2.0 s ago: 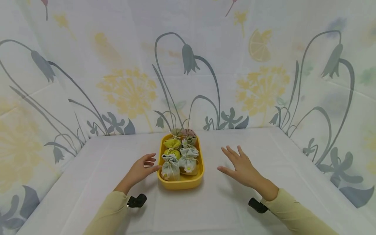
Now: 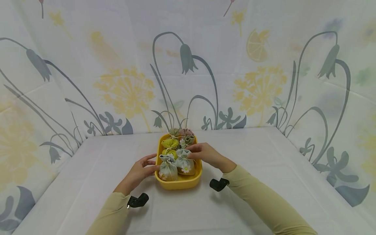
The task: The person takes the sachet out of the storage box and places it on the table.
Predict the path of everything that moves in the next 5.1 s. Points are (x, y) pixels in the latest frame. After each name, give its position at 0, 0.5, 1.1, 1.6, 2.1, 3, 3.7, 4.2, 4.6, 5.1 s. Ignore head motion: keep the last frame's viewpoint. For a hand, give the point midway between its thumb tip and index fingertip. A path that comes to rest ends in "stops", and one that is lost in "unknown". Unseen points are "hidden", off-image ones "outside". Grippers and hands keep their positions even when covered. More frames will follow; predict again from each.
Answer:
pale blue-green sachet with daisy: (185, 163) (186, 163) (189, 158) (204, 158) (220, 151) (214, 142) stops
right hand: (188, 152) (190, 149) (196, 142) (210, 141) (228, 135) (221, 128) (221, 129) (227, 135) (226, 141) (217, 150)

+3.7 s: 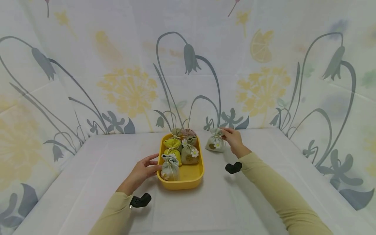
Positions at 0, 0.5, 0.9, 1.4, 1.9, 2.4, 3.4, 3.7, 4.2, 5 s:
pale blue sachet with daisy: (170, 169) (170, 169) (170, 169) (170, 169) (170, 169) (170, 169) (167, 168) (168, 169) (172, 168) (194, 166)
right hand: (224, 129) (229, 136) (229, 142) (219, 150) (207, 153) (189, 157) (170, 160) (173, 159) (177, 154) (201, 151)

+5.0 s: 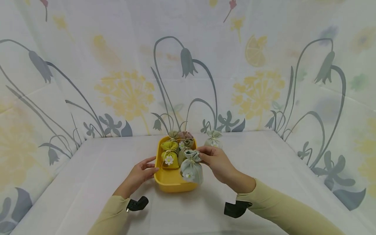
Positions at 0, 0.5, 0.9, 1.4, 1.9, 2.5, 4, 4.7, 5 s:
pale blue sachet with daisy: (192, 168) (210, 166) (222, 161) (232, 153) (232, 149) stops
right hand: (198, 153) (218, 150) (229, 145) (238, 139) (238, 136) (238, 135) (226, 152) (204, 149) (198, 146)

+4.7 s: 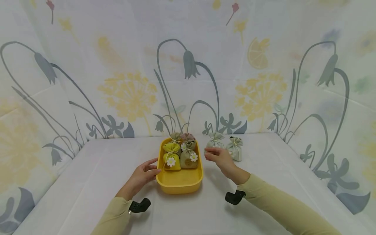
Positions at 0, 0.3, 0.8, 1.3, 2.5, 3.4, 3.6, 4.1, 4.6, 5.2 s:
yellow sachet with daisy: (172, 158) (172, 158) (172, 158) (172, 158) (171, 164) (189, 165) (198, 164) (215, 156) stops
right hand: (206, 151) (200, 148) (187, 142) (180, 141) (176, 151) (197, 150) (205, 148) (222, 141) stops

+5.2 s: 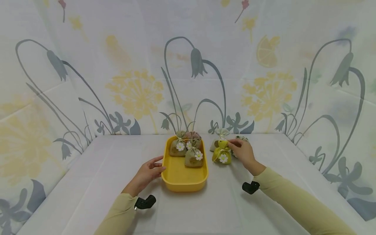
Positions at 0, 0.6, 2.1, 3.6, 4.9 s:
olive-grey sachet with daisy: (194, 155) (194, 155) (194, 155) (192, 159) (232, 164)
right hand: (230, 142) (228, 144) (200, 140) (198, 145) (241, 149)

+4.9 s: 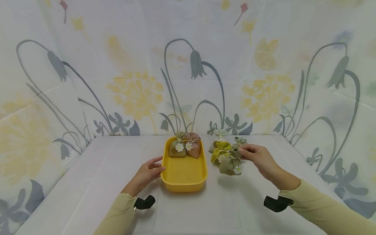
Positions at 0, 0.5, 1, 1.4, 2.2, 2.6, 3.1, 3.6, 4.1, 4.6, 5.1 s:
olive-grey sachet with daisy: (231, 163) (244, 161) (240, 160) stops
right hand: (240, 149) (251, 149) (248, 146) (251, 147) (255, 152) (247, 154) (231, 154) (219, 150) (202, 140) (199, 134) (194, 138)

